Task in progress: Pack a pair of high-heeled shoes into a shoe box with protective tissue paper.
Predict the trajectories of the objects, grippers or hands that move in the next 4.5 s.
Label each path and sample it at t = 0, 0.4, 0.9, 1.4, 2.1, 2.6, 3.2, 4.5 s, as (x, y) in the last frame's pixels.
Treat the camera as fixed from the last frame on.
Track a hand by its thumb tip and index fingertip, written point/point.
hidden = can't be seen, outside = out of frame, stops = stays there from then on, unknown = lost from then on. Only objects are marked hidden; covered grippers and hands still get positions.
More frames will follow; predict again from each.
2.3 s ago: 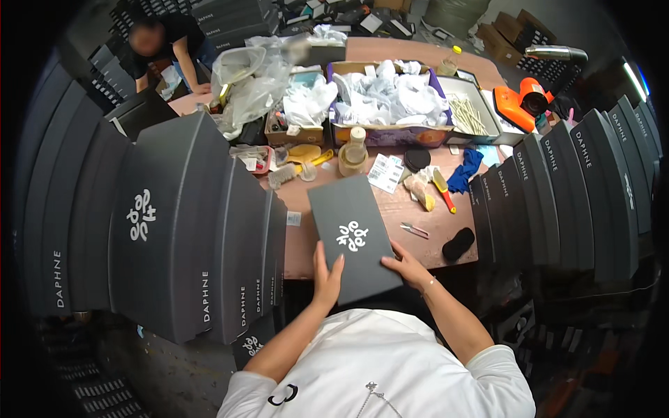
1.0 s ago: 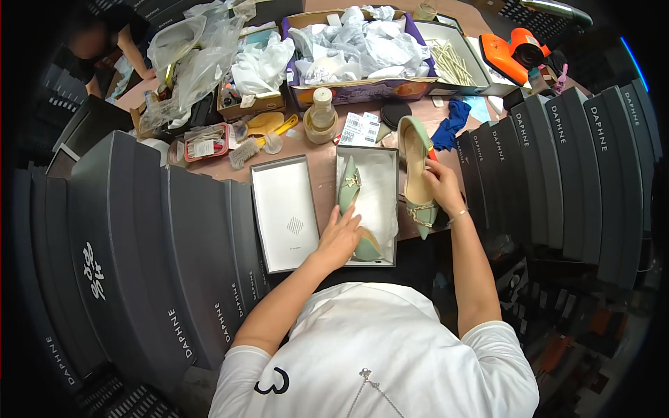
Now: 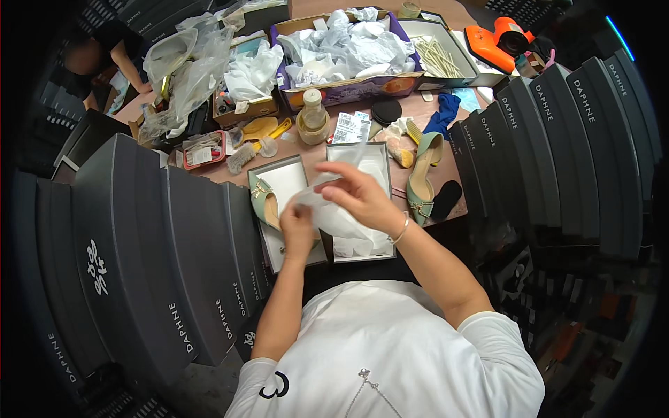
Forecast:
shoe box base with white interior: (360, 202) (360, 202) (360, 202) (360, 202) (360, 202) (360, 206) (417, 128) (368, 221)
long translucent white wrapping sheet: (334, 209) (312, 148) (318, 108) (175, 196) (208, 199) (218, 185) (235, 185) (336, 193)
crumpled white tissue paper: (360, 240) (360, 240) (360, 240) (358, 207) (397, 102) (423, 160) stops
left hand: (309, 207)/(303, 193) (299, 150)/(308, 144) (187, 133)/(198, 122) (142, 256)/(124, 236) (198, 214)/(188, 209) (225, 211)/(215, 203) (257, 221)/(246, 203) (350, 231)/(341, 207)
right hand: (333, 190)/(327, 179) (368, 243)/(369, 224) (410, 195)/(403, 181) (351, 252)/(340, 232) (405, 142)/(409, 109) (369, 267)/(370, 257) (465, 165)/(452, 152) (455, 198)/(448, 191)

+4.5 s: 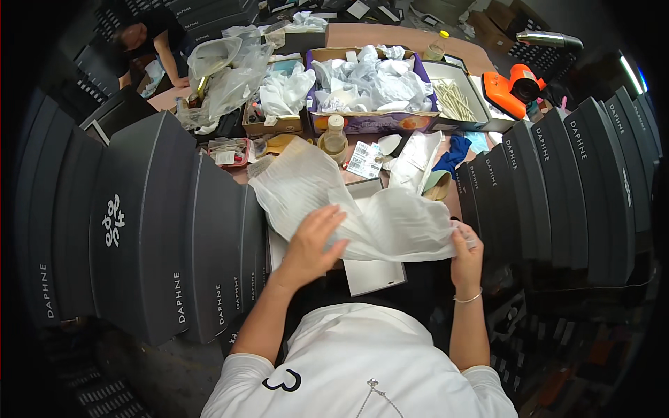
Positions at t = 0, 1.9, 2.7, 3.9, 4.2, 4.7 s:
shoe box base with white interior: (370, 238) (427, 217) (344, 240) (348, 225) stops
mint green high-heeled shoe: (436, 188) hidden (426, 217) (346, 224) (355, 219) (357, 241)
long translucent white wrapping sheet: (345, 209) (423, 210) (355, 241) (366, 220) stops
white toe insert: (389, 144) (389, 144) (389, 144) (390, 148) (382, 192) (349, 237)
left hand: (352, 246)/(347, 223) (381, 224)/(392, 211) (360, 262)/(354, 232) (324, 209)/(355, 212) (326, 204)/(358, 205) (330, 220)/(360, 227)
right hand: (453, 228)/(447, 222) (443, 251)/(470, 202) (433, 213)/(449, 208) (402, 146)/(407, 136) (390, 186)/(387, 173) (364, 253)/(357, 237)

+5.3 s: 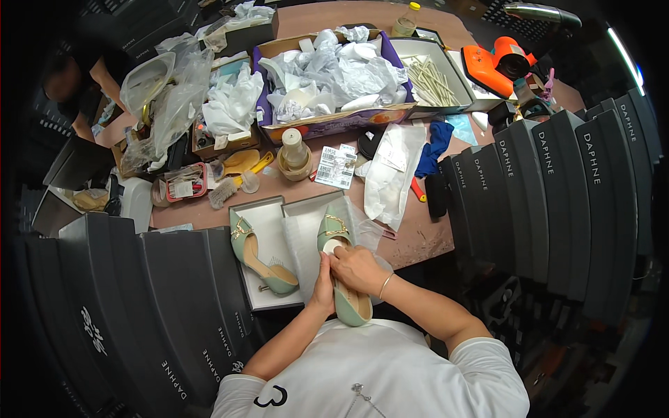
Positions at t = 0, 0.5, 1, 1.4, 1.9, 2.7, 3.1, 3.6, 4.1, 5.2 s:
mint green high-heeled shoe: (342, 265) (336, 257) (323, 257) stops
mint green high-heeled shoe: (257, 257) (257, 257) (257, 257) (257, 257) (257, 257) (257, 257) (257, 257) (258, 258) (283, 277) (278, 278)
crumpled white tissue paper: (392, 176) (394, 179) (398, 173) (406, 203) (404, 195) (408, 212) stops
white toe insert: hidden hidden (383, 162) (383, 162) (383, 162) (366, 167) (337, 259) (337, 289) (273, 268) hidden
small white printed card: (394, 159) (397, 152) (413, 198) hidden hidden hidden hidden hidden hidden hidden
left hand: (319, 253)/(349, 253) (334, 270)/(322, 252) (398, 201)/(396, 189) (387, 200)/(384, 194) (342, 222)/(337, 209) (342, 225)/(320, 208) (315, 253)/(327, 256) (268, 271)/(252, 268) (273, 284)/(288, 275) (264, 252)/(266, 236)
right hand: (334, 266)/(338, 261) (403, 165)/(402, 154) (412, 206)/(407, 199) (411, 197)/(413, 188) (402, 146)/(405, 145) (377, 170)/(380, 165) (349, 256)/(346, 234) (343, 299)/(324, 291) (285, 274)/(271, 266) (298, 331)/(293, 295)

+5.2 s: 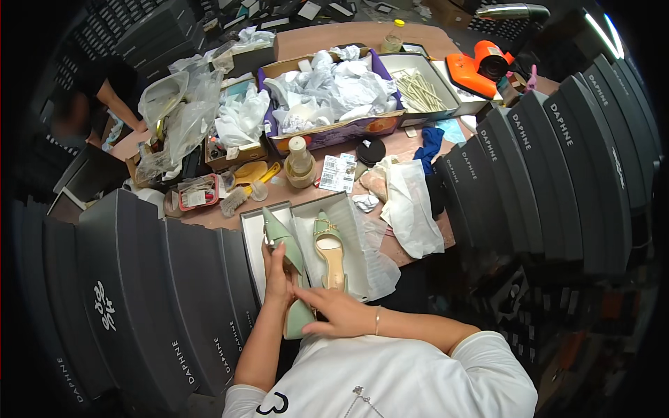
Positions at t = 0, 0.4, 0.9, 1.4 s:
mint green high-heeled shoe: (289, 272) (315, 289) (319, 288) (315, 296)
stained pinkish-white cloth: (374, 181) (377, 178) (391, 177) (338, 264)
left hand: (276, 246)/(277, 234) (288, 260)/(325, 252) (301, 257)/(333, 254) (297, 259)/(327, 258)
right hand: (309, 319)/(303, 284) (380, 195)/(378, 184) (401, 165)/(391, 160) (352, 272)/(336, 252)

